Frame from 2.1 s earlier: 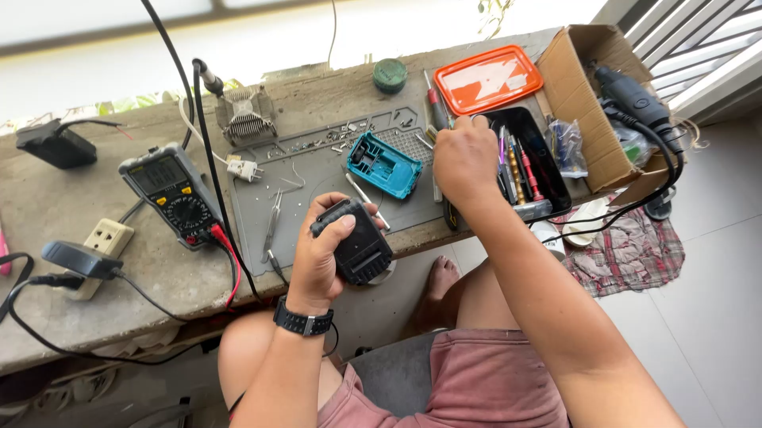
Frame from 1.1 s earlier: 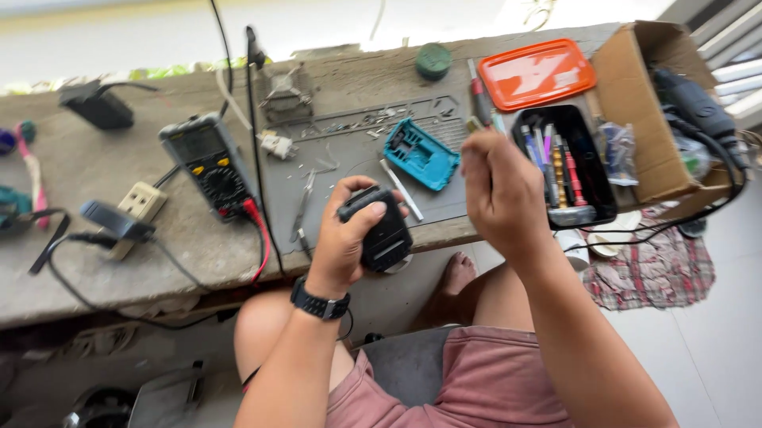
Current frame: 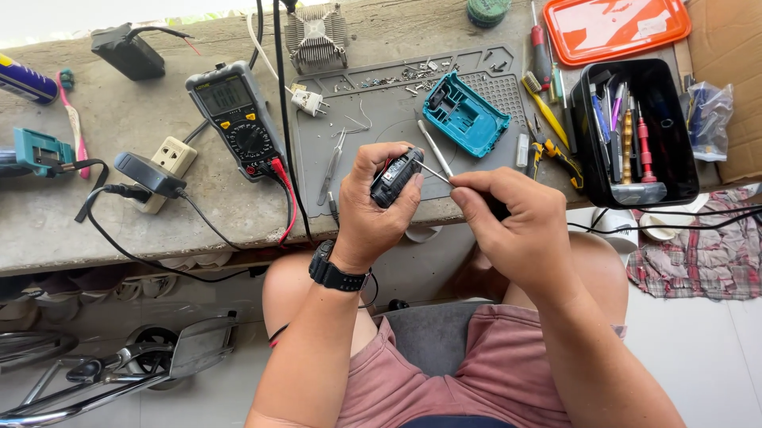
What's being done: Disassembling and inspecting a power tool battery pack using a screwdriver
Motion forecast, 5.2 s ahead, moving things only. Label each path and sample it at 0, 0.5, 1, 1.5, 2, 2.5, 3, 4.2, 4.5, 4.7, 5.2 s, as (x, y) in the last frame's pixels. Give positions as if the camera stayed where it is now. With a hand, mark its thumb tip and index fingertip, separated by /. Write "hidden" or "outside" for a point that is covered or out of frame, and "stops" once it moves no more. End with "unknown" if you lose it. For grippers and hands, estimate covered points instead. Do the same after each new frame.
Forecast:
black battery pack with circuit board: (396, 177) (400, 177) (400, 176) (403, 178) (402, 177) (404, 178) (403, 178) (406, 192) (381, 180) (373, 178) (380, 179)
black-handled screwdriver: (470, 190) (469, 196) (467, 198) (468, 192) (468, 192) (469, 193) (468, 203) (498, 205) (468, 186) (467, 181) (461, 164)
left hand: (416, 173)/(400, 153) (419, 172)/(405, 152) (420, 172)/(395, 150) (424, 174)/(405, 156) (422, 174)/(403, 157) (425, 177)/(406, 159) (424, 176)/(405, 159) (423, 180)/(403, 146) (389, 161)/(367, 132) (380, 159)/(356, 132) (390, 161)/(366, 131)
right hand: (459, 185)/(450, 180) (457, 189)/(446, 184) (459, 190)/(443, 184) (475, 192)/(455, 191) (470, 193)/(454, 189) (470, 188)/(472, 188) (451, 200)/(453, 197) (478, 189)/(470, 182) (468, 188)/(461, 176) (469, 183)/(464, 165) (464, 171)/(464, 168)

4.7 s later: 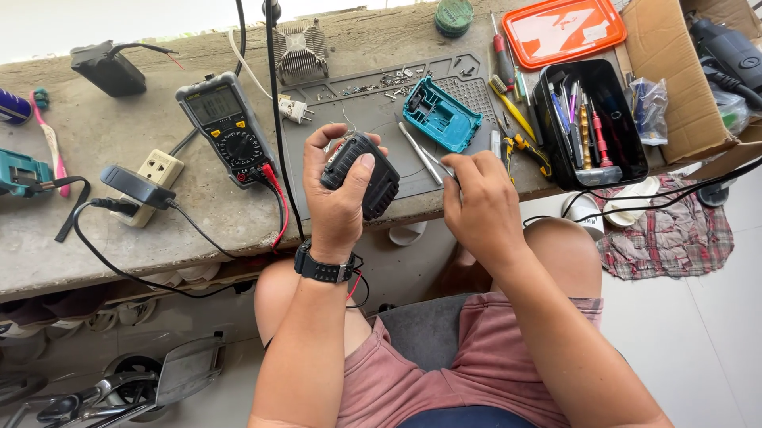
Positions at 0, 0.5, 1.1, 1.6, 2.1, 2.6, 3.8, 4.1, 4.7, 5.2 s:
black battery pack with circuit board: (363, 176) (370, 177) (377, 173) (392, 164) (379, 167) (355, 167) (362, 172) (368, 174) (373, 224) (354, 290)
teal battery cover: (442, 114) (442, 114) (442, 114) (442, 114) (442, 114) (439, 117) (451, 149) (442, 149) (422, 210) (405, 275)
black-handled screwdriver: (450, 174) (444, 158) (453, 172) stops
left hand: (368, 157)/(344, 133) (378, 158)/(354, 132) (353, 145)/(356, 127) (344, 135)/(350, 113) (329, 148)/(374, 137) (305, 154)/(352, 137) (335, 162)/(368, 156) (336, 161)/(373, 157) (347, 217)/(377, 202) (331, 292)/(370, 277)
right hand: (451, 178)/(446, 161) (446, 167)/(446, 164) (376, 215)/(394, 167) (421, 191)/(406, 157) (425, 165)/(388, 158) (441, 152)/(454, 90) (452, 154)/(437, 134) (454, 148)/(442, 131) (431, 198)/(419, 174) (460, 277)/(453, 286)

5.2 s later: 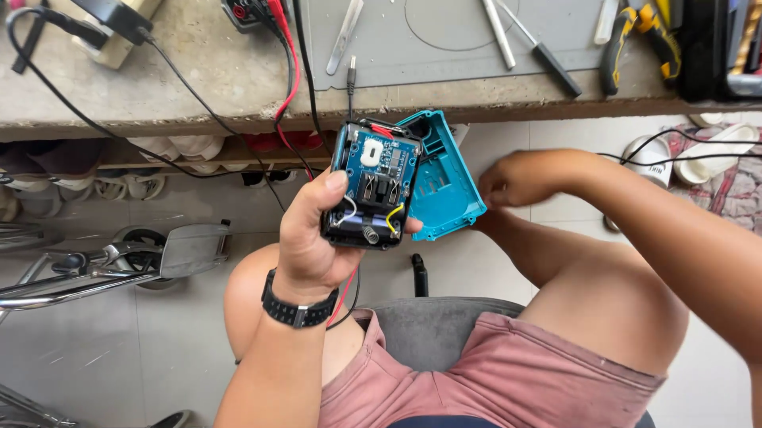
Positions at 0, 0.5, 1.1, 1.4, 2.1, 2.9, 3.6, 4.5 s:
black battery pack with circuit board: (371, 184) (325, 213) (311, 221) (312, 220) (312, 181) (423, 136) (455, 194) (467, 174)
teal battery cover: (441, 176) (383, 184) (373, 192) (376, 188) (374, 151) (512, 152) (527, 243) (541, 212)
small black plastic piece: hidden hidden hidden hidden hidden outside (586, 64) (572, 92)
left hand: (342, 180)/(394, 173) (295, 217)/(342, 191) (274, 228)/(327, 191) (276, 230)/(331, 195) (275, 181)/(329, 161) (380, 124)/(449, 119) (421, 183)/(490, 184) (443, 165)/(494, 162)
right hand: (495, 200)/(483, 210) (440, 142)/(440, 130) (470, 147)/(472, 141) (417, 235)/(399, 176) (406, 209)/(412, 183) outside (566, 95)/(572, 49) (565, 136)/(582, 66)

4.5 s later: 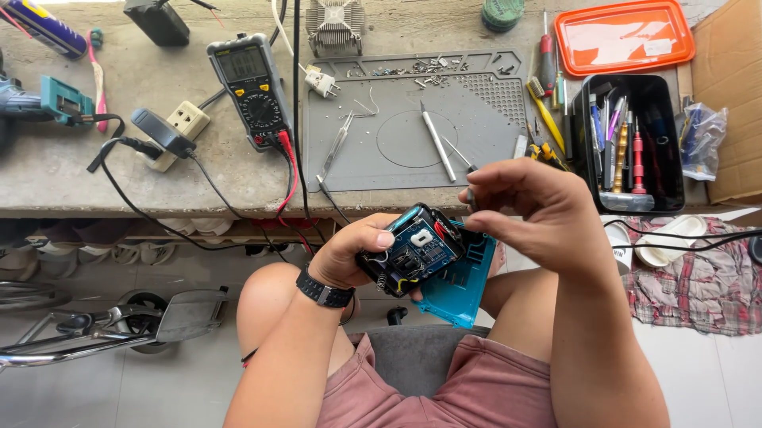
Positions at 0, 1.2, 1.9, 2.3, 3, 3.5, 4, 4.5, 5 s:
black battery pack with circuit board: (411, 250) (402, 250) (403, 233) (396, 224) (399, 225) (401, 227) stops
teal battery cover: (458, 279) (448, 278) (451, 254) (445, 244) (444, 243) (443, 235) (449, 239) (454, 235) (451, 248)
small black plastic piece: (472, 199) (467, 183) (438, 195) (422, 188) (428, 187) (424, 192) (422, 196) hidden hidden
left hand: (389, 243)/(434, 241) (380, 240)/(425, 239) (383, 228)/(429, 217) (377, 222)/(420, 210) (390, 229)/(415, 223) (396, 248)/(422, 223) (395, 251)/(427, 223) (377, 236)/(420, 221) (378, 235)/(423, 221)
right hand: (471, 226)/(475, 183) (460, 195)/(457, 181) (452, 190)/(453, 187) (431, 189)/(432, 191) (434, 186)/(438, 189) (435, 194)/(430, 198) (440, 194)/(434, 192) (456, 179)/(445, 166) (429, 196)/(422, 187)

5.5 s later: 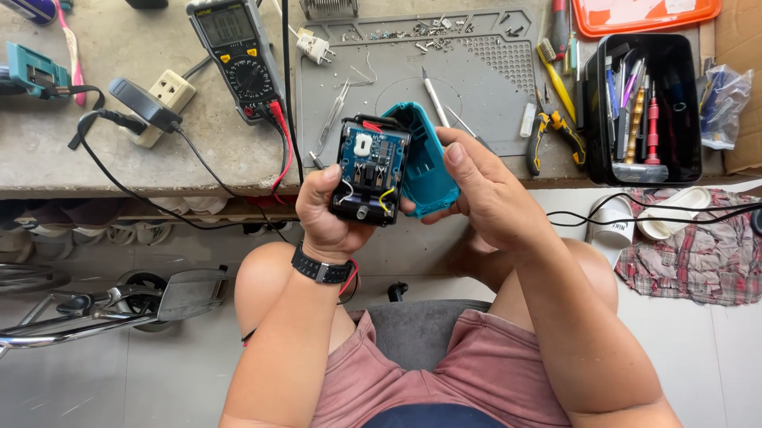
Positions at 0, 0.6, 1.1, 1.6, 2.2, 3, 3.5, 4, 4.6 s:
black battery pack with circuit board: (370, 170) (366, 168) (321, 162) (284, 178) (287, 207) (343, 227) (354, 237) (363, 193) (387, 163)
teal battery cover: (426, 160) (444, 141) (444, 124) (430, 126) (384, 163) (444, 185) (454, 194) (452, 159) (470, 141)
left hand: (342, 175)/(379, 149) (331, 172)/(386, 147) (287, 169)/(341, 124) (250, 194)/(265, 112) (245, 196)/(281, 140) (303, 205)/(341, 150) (310, 203)/(357, 175) (307, 170)/(342, 139) (330, 148)/(356, 118)
right hand: (457, 149)/(427, 135) (484, 125)/(433, 116) (491, 105)/(422, 121) (469, 105)/(409, 114) (414, 147)/(365, 152) (487, 177)/(424, 170) (503, 189)/(439, 173) (503, 161)/(441, 146) (484, 178)/(492, 101)

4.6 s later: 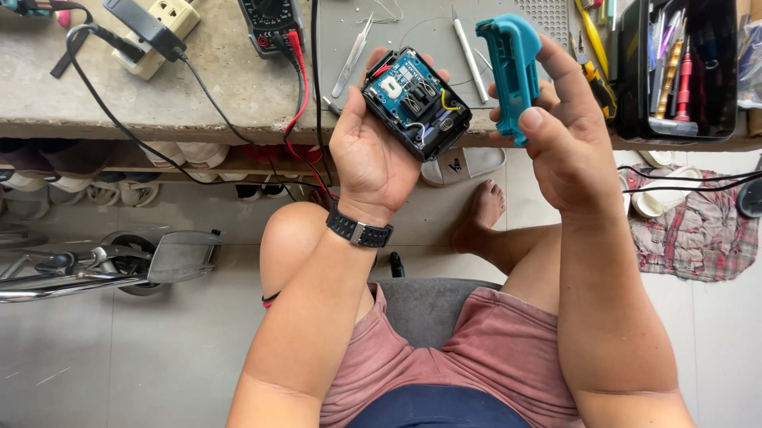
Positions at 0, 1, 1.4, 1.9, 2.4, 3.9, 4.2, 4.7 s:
black battery pack with circuit board: (416, 103) (406, 99) (414, 87) (424, 87) (416, 91) (436, 148) (434, 153) (415, 171)
teal battery cover: (510, 78) (433, 70) (484, 49) (531, 20) (529, 33) (581, 49) (524, 91) (460, 142)
left hand: (355, 82)/(385, 50) (338, 82)/(397, 39) (336, 80)/(391, 39) (353, 70)/(419, 48) (354, 68)/(414, 47) (424, 110)/(472, 126) (420, 109)/(466, 130) (425, 106)/(451, 144)
right hand: (526, 116)/(534, 37) (440, 122)/(476, 37) (498, 99)/(509, 32) (577, 41)/(513, 26) (572, 59)/(505, 34) (647, 60)/(546, 19) (541, 139)/(515, 54) (478, 185)/(461, 100)

